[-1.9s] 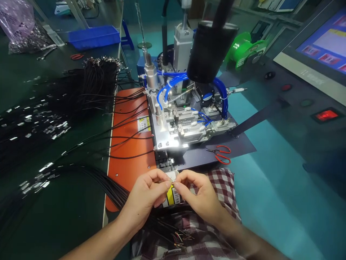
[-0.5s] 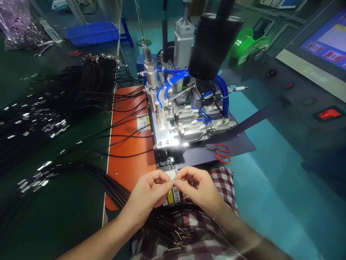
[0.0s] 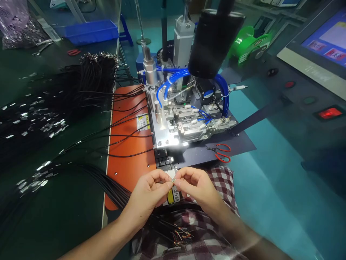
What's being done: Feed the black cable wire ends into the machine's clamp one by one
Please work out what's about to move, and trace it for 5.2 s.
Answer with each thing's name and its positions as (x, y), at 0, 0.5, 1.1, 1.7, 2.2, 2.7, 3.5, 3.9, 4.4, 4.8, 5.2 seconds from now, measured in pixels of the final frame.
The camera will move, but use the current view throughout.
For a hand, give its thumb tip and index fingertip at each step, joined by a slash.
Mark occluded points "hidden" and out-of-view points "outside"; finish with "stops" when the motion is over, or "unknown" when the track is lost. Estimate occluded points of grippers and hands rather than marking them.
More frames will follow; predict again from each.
black cable with stripped wire ends: (172, 182) (172, 182) (172, 181) (172, 182) (173, 182) (173, 182) (167, 162) (172, 158) stops
left hand: (173, 181)/(169, 185) (174, 180)/(170, 184) (174, 181)/(169, 187) (174, 182)/(169, 187) (174, 182)/(170, 187) (174, 181)/(170, 187) (161, 163)/(167, 163) (159, 165)/(170, 158) stops
right hand: (174, 182)/(176, 183) (174, 182)/(176, 183) (177, 180)/(177, 187) (175, 181)/(177, 184) (174, 181)/(178, 184) (176, 181)/(177, 186) (177, 156)/(180, 161) (174, 155)/(177, 160) stops

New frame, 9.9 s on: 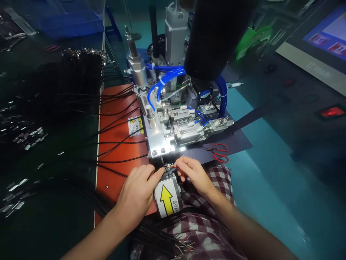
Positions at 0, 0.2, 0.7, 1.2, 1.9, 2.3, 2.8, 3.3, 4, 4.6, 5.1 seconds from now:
black cable with stripped wire ends: (168, 168) (167, 168) (167, 168) (170, 166) (108, 162) stops
black cable with stripped wire ends: hidden hidden hidden hidden hidden hidden (150, 204) (172, 192) (174, 186) stops
left hand: (155, 177)/(164, 168) (153, 178)/(163, 169) (153, 178)/(164, 170) (160, 178)/(167, 167) (133, 198)/(148, 175) (136, 186)/(145, 170) (146, 206)/(150, 213) (174, 196)/(176, 191) (173, 187)/(178, 194) (174, 187)/(177, 200) (173, 187)/(175, 201)
right hand: (176, 161)/(176, 169) (171, 162)/(175, 170) (170, 161)/(175, 169) (170, 162)/(174, 168) (180, 158)/(178, 166) (188, 162)/(190, 172) (190, 168)/(188, 179) (184, 182)/(187, 191) (183, 178)/(181, 184) (180, 188)/(180, 187) (179, 189)/(180, 187)

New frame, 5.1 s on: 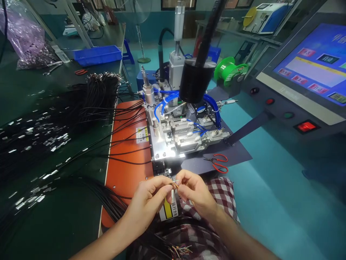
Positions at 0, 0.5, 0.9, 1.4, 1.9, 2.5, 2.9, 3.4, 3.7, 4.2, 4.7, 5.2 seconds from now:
black cable with stripped wire ends: (172, 185) (172, 185) (172, 183) (169, 183) (172, 182) (172, 186) (176, 192) (178, 194) (174, 187) (173, 187) (173, 187) (171, 184)
left hand: (172, 185)/(173, 198) (172, 185)/(175, 195) (172, 185)/(175, 194) (178, 184)/(177, 177) (176, 179)/(174, 179) (175, 183)/(171, 183) (179, 192)/(174, 193) (180, 193)/(177, 196) (176, 186)/(173, 190) (175, 185)/(171, 191) (175, 185)/(170, 190) (174, 182)/(169, 188)
right hand: (177, 186)/(179, 187) (170, 190)/(177, 186) (176, 183)/(180, 182) (175, 184)/(177, 188) (173, 185)/(175, 190) (175, 183)/(177, 188) (179, 191)/(181, 195) (181, 186)/(182, 194) (179, 184)/(179, 188) (176, 186)/(179, 190) (174, 185)/(177, 190) (178, 180)/(180, 185)

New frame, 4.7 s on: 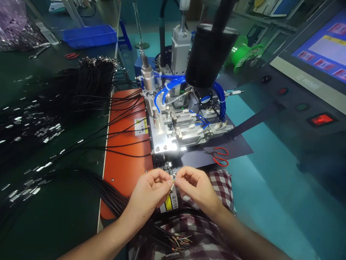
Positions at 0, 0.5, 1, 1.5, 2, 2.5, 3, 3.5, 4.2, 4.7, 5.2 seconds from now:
black cable with stripped wire ends: (174, 181) (172, 178) (173, 180) (172, 179) (172, 179) (172, 178) (172, 176) (168, 172) (170, 165) stops
left hand: (176, 179)/(171, 184) (175, 177)/(170, 182) (175, 178)/(170, 184) (175, 178)/(169, 184) (173, 177)/(167, 182) (174, 176)/(169, 183) (174, 177)/(170, 181) (166, 174)/(167, 174) (160, 172)/(170, 165) stops
right hand: (174, 179)/(178, 184) (179, 174)/(181, 180) (174, 179)/(178, 184) (173, 177)/(176, 181) (172, 178)/(175, 182) (174, 175)/(174, 179) (174, 175)/(176, 180) (174, 166)/(178, 172) (172, 161)/(175, 166) stops

